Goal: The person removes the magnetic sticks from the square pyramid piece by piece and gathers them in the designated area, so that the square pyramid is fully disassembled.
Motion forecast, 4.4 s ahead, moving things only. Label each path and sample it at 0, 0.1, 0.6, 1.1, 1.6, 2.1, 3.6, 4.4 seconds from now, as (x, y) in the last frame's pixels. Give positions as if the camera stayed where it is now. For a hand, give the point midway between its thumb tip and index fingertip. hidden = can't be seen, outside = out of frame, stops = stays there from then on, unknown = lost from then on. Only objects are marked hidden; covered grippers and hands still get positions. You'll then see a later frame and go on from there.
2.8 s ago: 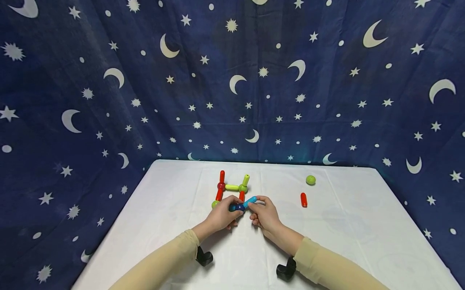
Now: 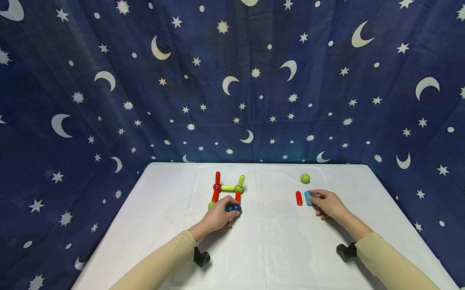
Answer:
yellow-green magnetic stick: (241, 180) (241, 180) (241, 180) (241, 180) (261, 201) (250, 207) (255, 198) (256, 198)
red magnetic stick: (217, 177) (217, 177) (217, 177) (217, 177) (245, 182) (248, 184) (253, 181) (253, 181)
red magnetic ball: (217, 188) (217, 188) (217, 188) (217, 188) (242, 190) (244, 191) (250, 187) (250, 187)
colorful magnetic stick-and-ball structure: (226, 197) (226, 196) (226, 197) (226, 197) (240, 204) (233, 202) (237, 195) (238, 195)
left hand: (240, 210) (240, 211) (240, 211) (241, 211) (241, 223) (229, 214) (250, 208) (250, 208)
right hand: (311, 197) (311, 197) (312, 195) (314, 186) (267, 201) (251, 211) (259, 198) (258, 199)

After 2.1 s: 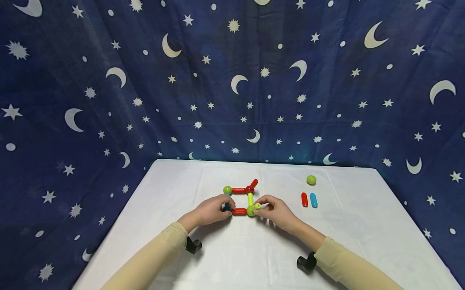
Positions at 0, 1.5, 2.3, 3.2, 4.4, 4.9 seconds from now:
yellow-green magnetic stick: (256, 207) (261, 198) (261, 198) (262, 198) (287, 192) (327, 196)
left hand: (234, 213) (255, 208) stops
right hand: (256, 211) (264, 198) (264, 199) (265, 199) (292, 192) (331, 195)

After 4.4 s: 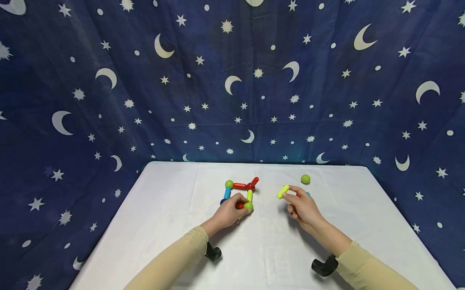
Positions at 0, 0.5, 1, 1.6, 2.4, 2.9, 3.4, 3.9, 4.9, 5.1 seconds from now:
yellow-green magnetic stick: (283, 192) (321, 194) (319, 198) stops
red magnetic stick: (255, 181) (255, 181) (255, 181) (255, 181) (255, 181) (266, 192) (265, 199) (261, 202) (262, 198) (262, 198)
red magnetic ball: (251, 187) (251, 187) (251, 187) (251, 187) (251, 187) (262, 196) (262, 205) (253, 210) (254, 206) (254, 206)
colorful magnetic stick-and-ball structure: (238, 195) (238, 195) (239, 195) (238, 196) (239, 196) (246, 200) (245, 203) (244, 198) stops
left hand: (251, 208) (251, 208) (251, 208) (251, 208) (252, 208) (255, 217) (249, 221) (241, 205) (256, 209) (256, 209)
right hand: (287, 191) (325, 194) (322, 198) (322, 199) (325, 197) (294, 192) (266, 202) stops

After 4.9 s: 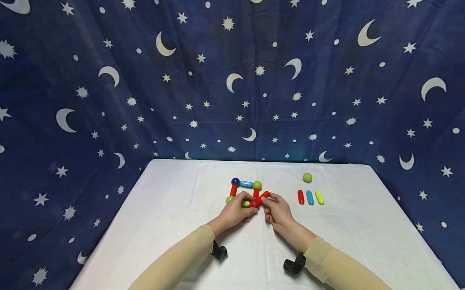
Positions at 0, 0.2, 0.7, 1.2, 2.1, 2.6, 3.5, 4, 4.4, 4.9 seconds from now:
red magnetic stick: (263, 197) (263, 196) (263, 196) (264, 196) (329, 190) (328, 197) stops
right hand: (266, 197) (266, 197) (265, 197) (266, 198) (333, 189) (334, 198) (335, 196) (341, 190) (316, 183) (270, 206)

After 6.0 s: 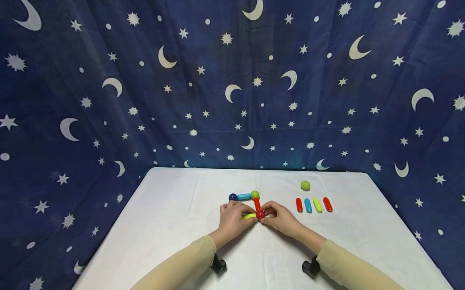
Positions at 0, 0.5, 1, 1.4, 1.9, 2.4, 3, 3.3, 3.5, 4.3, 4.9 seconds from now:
red magnetic ball: (261, 214) (261, 214) (260, 214) (259, 214) (259, 214) (264, 213) (267, 206) (266, 201) (264, 200) (253, 199) (252, 199)
colorful magnetic stick-and-ball structure: (247, 204) (247, 204) (245, 204) (246, 204) (247, 203) (244, 203) (237, 205) (235, 207) (234, 204) (221, 215) (221, 214)
left hand: (258, 218) (258, 219) (253, 217) (256, 218) (255, 218) (247, 224) (235, 233) (242, 236) (245, 221) (249, 200) (248, 201)
right hand: (263, 217) (262, 217) (262, 216) (261, 216) (260, 217) (263, 215) (267, 208) (266, 202) (264, 200) (255, 199) (254, 200)

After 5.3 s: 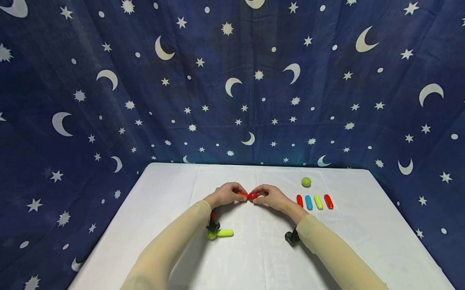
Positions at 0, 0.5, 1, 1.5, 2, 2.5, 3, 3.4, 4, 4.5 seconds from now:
red magnetic ball: (253, 197) (253, 196) (269, 185) (314, 172) (319, 180) (318, 183) stops
right hand: (254, 198) (254, 198) (271, 186) (317, 172) (322, 181) stops

